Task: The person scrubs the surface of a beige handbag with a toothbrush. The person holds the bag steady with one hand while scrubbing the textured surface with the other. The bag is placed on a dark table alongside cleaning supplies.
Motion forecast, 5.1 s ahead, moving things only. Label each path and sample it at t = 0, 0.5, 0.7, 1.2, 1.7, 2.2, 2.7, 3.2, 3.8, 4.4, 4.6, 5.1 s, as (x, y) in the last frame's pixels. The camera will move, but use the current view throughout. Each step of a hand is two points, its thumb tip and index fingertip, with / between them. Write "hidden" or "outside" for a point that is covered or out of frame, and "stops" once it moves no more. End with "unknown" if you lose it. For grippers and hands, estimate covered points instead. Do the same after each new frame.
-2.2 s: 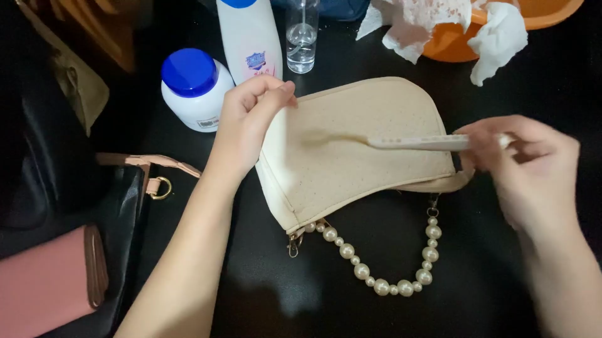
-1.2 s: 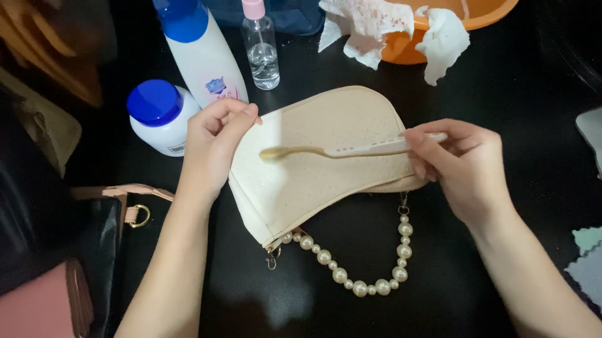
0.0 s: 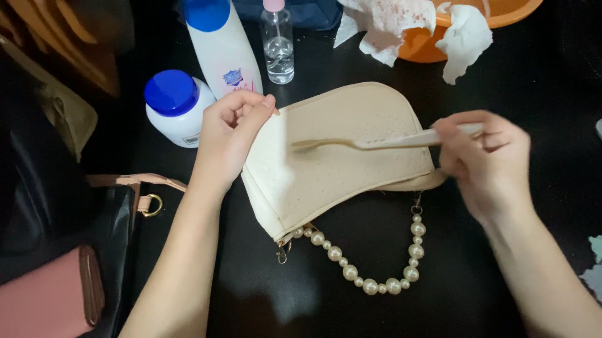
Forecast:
white and tan toothbrush: (388, 143) (399, 133) (401, 130) (382, 137) (389, 134) (380, 136) (387, 130) (385, 135) (393, 127) (401, 125) (386, 135) (386, 129)
right hand: (439, 128)/(439, 128) (456, 112)/(455, 128) (461, 109)/(461, 123) (427, 131)/(436, 132) (438, 129)/(440, 122) (430, 133)/(426, 127) (440, 126)/(434, 124) (438, 126)/(433, 128) (444, 119)/(437, 121) (454, 115)/(448, 121) (435, 127)/(429, 130) (431, 128)/(431, 128)

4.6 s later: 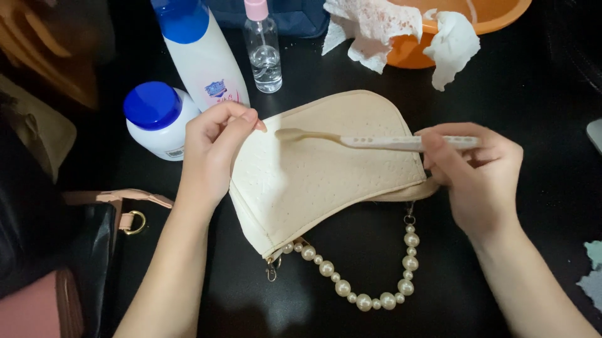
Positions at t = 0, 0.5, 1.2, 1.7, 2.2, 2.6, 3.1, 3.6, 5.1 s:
white and tan toothbrush: (378, 143) (378, 137) (360, 157) (386, 133) (372, 143) (382, 144) (367, 159) (386, 141) (373, 145)
left hand: (253, 114)/(264, 129) (252, 115)/(263, 130) (252, 115)/(263, 131) (252, 112)/(251, 124) (251, 112)/(245, 130) stops
right hand: (427, 134)/(421, 138) (424, 135)/(423, 136) (407, 155)/(408, 149) (436, 127)/(438, 130) (420, 141)/(422, 139) (434, 138)/(432, 135) (417, 151)/(418, 150) (436, 130)/(436, 134) (422, 138)/(422, 136)

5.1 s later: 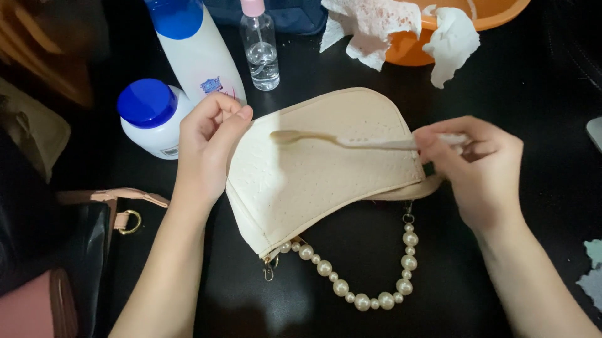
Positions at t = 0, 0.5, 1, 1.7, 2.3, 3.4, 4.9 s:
white and tan toothbrush: (371, 144) (361, 152) (375, 140) (365, 152) (371, 144) (365, 147) (365, 145)
right hand: (420, 136)/(420, 134) (410, 147)/(413, 144) (426, 131)/(432, 128) (426, 134)/(426, 133) (431, 127)/(435, 129) (424, 130)/(424, 137) (425, 128)/(425, 138)

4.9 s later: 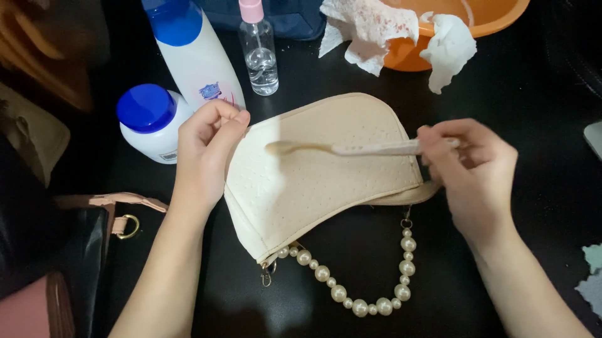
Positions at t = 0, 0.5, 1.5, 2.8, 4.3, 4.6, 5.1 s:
white and tan toothbrush: (364, 149) (385, 144) (371, 148) (366, 148) (365, 151) (364, 151) (363, 157)
right hand: (422, 132)/(422, 142) (447, 118)/(441, 127) (432, 125)/(430, 135) (424, 129)/(423, 138) (424, 131)/(425, 137) (423, 132)/(425, 137) (421, 133)/(419, 144)

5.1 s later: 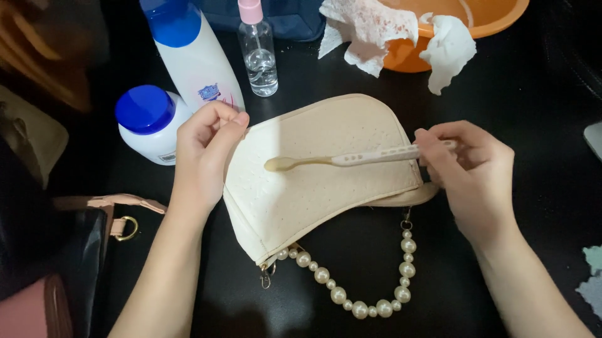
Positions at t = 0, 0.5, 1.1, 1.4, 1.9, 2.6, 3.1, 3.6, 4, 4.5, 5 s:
white and tan toothbrush: (362, 158) (373, 152) (374, 152) (371, 154) (368, 156) (370, 156) (361, 167) (367, 161) (361, 161) (367, 157) (380, 155)
right hand: (419, 134)/(418, 145) (432, 128)/(436, 137) (435, 126)/(440, 136) (431, 128)/(436, 136) (428, 129)/(432, 137) (429, 129)/(433, 137) (417, 136)/(426, 139) (428, 129)/(431, 139) (421, 133)/(421, 141) (429, 128)/(431, 131) (445, 120)/(447, 118)

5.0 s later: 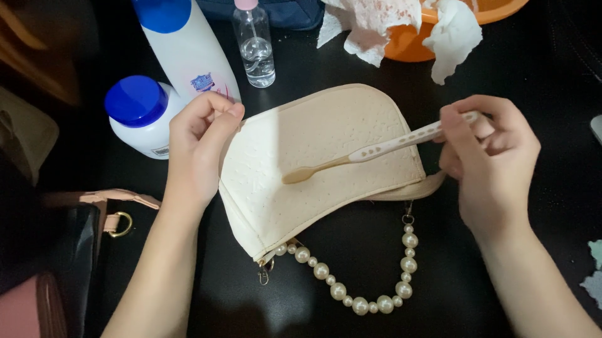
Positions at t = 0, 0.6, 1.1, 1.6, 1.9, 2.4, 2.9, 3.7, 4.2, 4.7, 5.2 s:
white and tan toothbrush: (380, 148) (364, 157) (374, 145) (356, 151) (349, 151) (366, 140) (363, 151) (376, 148) (362, 153) (358, 145) (358, 150)
right hand: (447, 112)/(450, 110) (433, 123)/(437, 127) (447, 115)/(448, 119) (425, 128)/(430, 134) (417, 131)/(425, 136) (438, 117)/(433, 122) (446, 113)/(433, 126) (461, 111)/(452, 117) (437, 126)/(433, 132) (427, 138)/(426, 141) (430, 136)/(427, 135)

